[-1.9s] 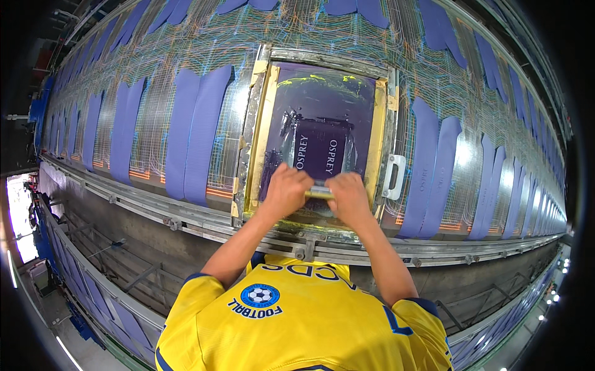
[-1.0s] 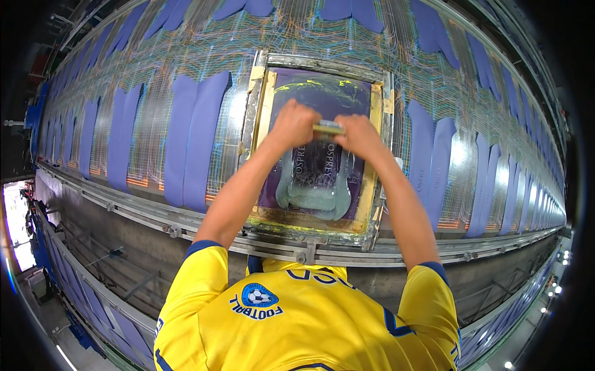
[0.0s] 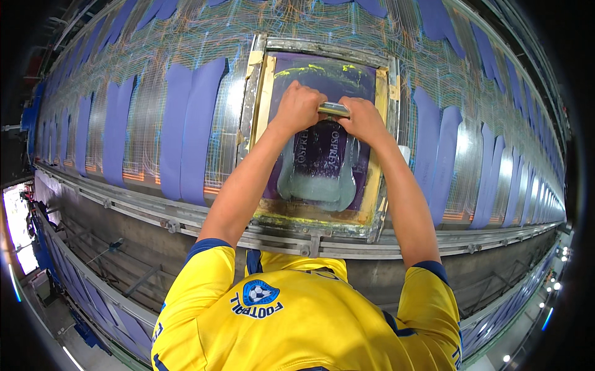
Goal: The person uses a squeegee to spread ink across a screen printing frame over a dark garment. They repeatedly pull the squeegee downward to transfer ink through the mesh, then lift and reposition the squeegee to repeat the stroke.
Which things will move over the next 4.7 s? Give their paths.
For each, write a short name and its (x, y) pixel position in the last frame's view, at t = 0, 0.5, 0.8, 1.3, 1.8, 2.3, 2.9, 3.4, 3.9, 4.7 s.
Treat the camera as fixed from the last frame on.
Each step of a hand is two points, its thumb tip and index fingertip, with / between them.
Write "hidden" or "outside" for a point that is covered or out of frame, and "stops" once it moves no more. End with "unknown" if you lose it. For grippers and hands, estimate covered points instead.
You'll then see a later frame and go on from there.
metal-handled squeegee: (331, 109) (319, 178) (330, 173) (269, 151) (290, 124) (288, 174) (291, 170) (293, 160) (297, 103) (430, 204)
screen printing frame: (320, 134) (317, 131) (327, 129) (276, 111) (284, 120) (281, 120) (281, 120) (281, 120) (281, 120) (436, 172)
left hand: (326, 114)/(318, 108) (301, 176)/(313, 163) (311, 171)/(318, 163) (259, 159)/(257, 151) (280, 131)/(275, 122) (273, 174)/(276, 169) (280, 168)/(279, 163) (277, 157)/(279, 157) (291, 109)/(284, 102) (421, 202)/(423, 199)
right hand: (339, 118)/(343, 110) (397, 129)/(404, 130) (408, 124)/(409, 129) (355, 105)/(358, 111) (347, 107)/(357, 104) (302, 174)/(302, 164) (306, 174)/(306, 164) (310, 167)/(308, 157) (307, 110)/(311, 103) (472, 177)/(475, 175)

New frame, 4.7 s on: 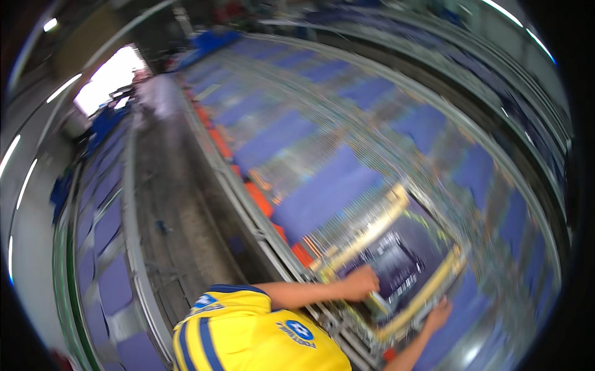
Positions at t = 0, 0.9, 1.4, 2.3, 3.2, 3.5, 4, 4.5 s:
metal-handled squeegee: (375, 298) (389, 286) (414, 246) (416, 245) (410, 260) (420, 238) (394, 283) (394, 277)
screen printing frame: (394, 264) (416, 247) (412, 248) (409, 249) (409, 249) (409, 249) (411, 243) (413, 245)
left hand: (366, 291)/(369, 289) (380, 285)/(383, 282) (405, 245)/(407, 239) (406, 243)/(406, 240) (402, 258)/(405, 253) (416, 240)/(415, 235) (381, 279)/(391, 275) (379, 272)/(389, 269)
right hand: (442, 295)/(447, 296) (454, 271)/(454, 272) (445, 259)/(450, 257) (414, 255)/(420, 250) (410, 271)/(417, 264) (421, 246)/(427, 244) (455, 265)/(457, 269) (451, 273)/(450, 276)

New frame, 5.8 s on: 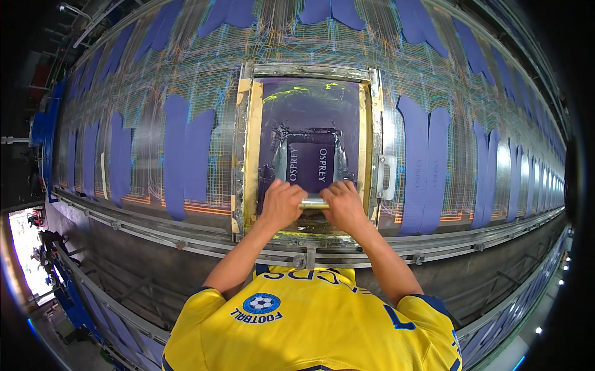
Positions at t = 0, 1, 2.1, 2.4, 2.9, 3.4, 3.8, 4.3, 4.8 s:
metal-handled squeegee: (313, 202) (322, 144) (259, 190) (255, 202) (262, 125) (272, 136) (267, 189) (268, 202) (270, 196)
screen printing frame: (310, 155) (310, 155) (256, 147) (252, 141) (254, 152) (254, 152) (254, 152) (254, 152) (259, 147)
left hand: (299, 197)/(303, 191) (312, 148)/(311, 145) (246, 191)/(249, 184) (246, 203)/(244, 196) (258, 135)/(251, 130) (259, 144)/(258, 140) (255, 189)/(253, 184) (256, 196)/(258, 193) (257, 194)/(262, 188)
right hand: (326, 202)/(326, 190) (331, 155)/(335, 144) (339, 137)/(344, 142) (337, 131)/(341, 135) (271, 138)/(278, 127) (283, 149)/(285, 139) (279, 195)/(279, 183) (278, 201)/(284, 191) (357, 130)/(361, 136)

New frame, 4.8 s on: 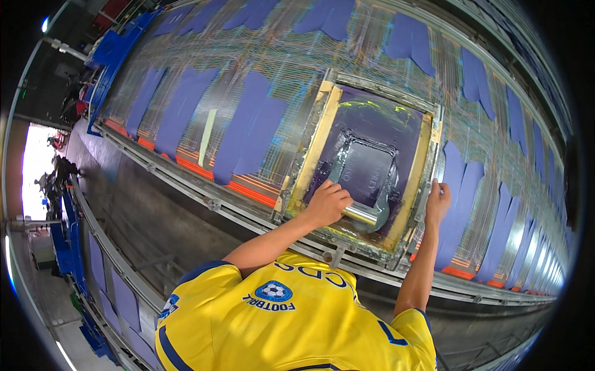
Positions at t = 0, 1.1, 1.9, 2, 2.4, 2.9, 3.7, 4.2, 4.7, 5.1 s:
metal-handled squeegee: (355, 213) (316, 144) (320, 151) (308, 192) (326, 133) (305, 194) (244, 159) (261, 131) (250, 181) (262, 150)
screen printing frame: (364, 167) (304, 143) (304, 143) (304, 143) (304, 143) (302, 140) (239, 115) (230, 117) stops
left hand: (342, 208)/(351, 204) (306, 148)/(304, 140) (309, 151)/(308, 148) (295, 184)/(299, 179) (317, 141)/(313, 136) (291, 194)/(298, 186) (235, 162)/(238, 155) (253, 137)/(251, 129) (243, 176)/(244, 170) (252, 150)/(254, 145)
right hand: (436, 181)/(435, 187) (344, 144)/(355, 142) (331, 163)/(331, 152) (323, 197)/(322, 184) (332, 148)/(339, 141) (380, 164)/(391, 166) (328, 133)/(332, 139) (290, 121)/(303, 119) (258, 185)/(260, 175) (271, 157)/(271, 148)

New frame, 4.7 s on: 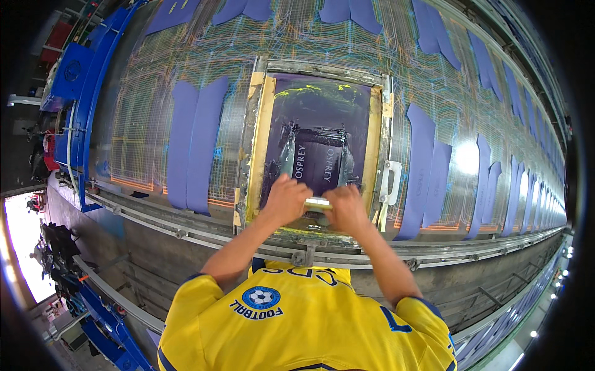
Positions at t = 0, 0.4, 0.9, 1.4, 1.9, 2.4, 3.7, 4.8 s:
metal-handled squeegee: (317, 203) (320, 167) (326, 132) (327, 124) (320, 189) (315, 175) (297, 170) (299, 187)
screen printing frame: (317, 150) (317, 150) (317, 150) (317, 150) (317, 147) (315, 134) (293, 143) (293, 143)
left hand: (306, 199)/(306, 193) (307, 168)/(309, 163) (319, 141)/(313, 135) (321, 134)/(316, 126) (305, 193)/(311, 183) (292, 177)/(300, 167) (286, 166)/(284, 162) (287, 184)/(289, 176)
right hand: (327, 205)/(329, 195) (333, 172)/(331, 162) (333, 144)/(336, 135) (335, 137)/(340, 128) (379, 144)/(389, 141) (388, 132)/(389, 136) (309, 171)/(310, 161) (314, 187)/(313, 176)

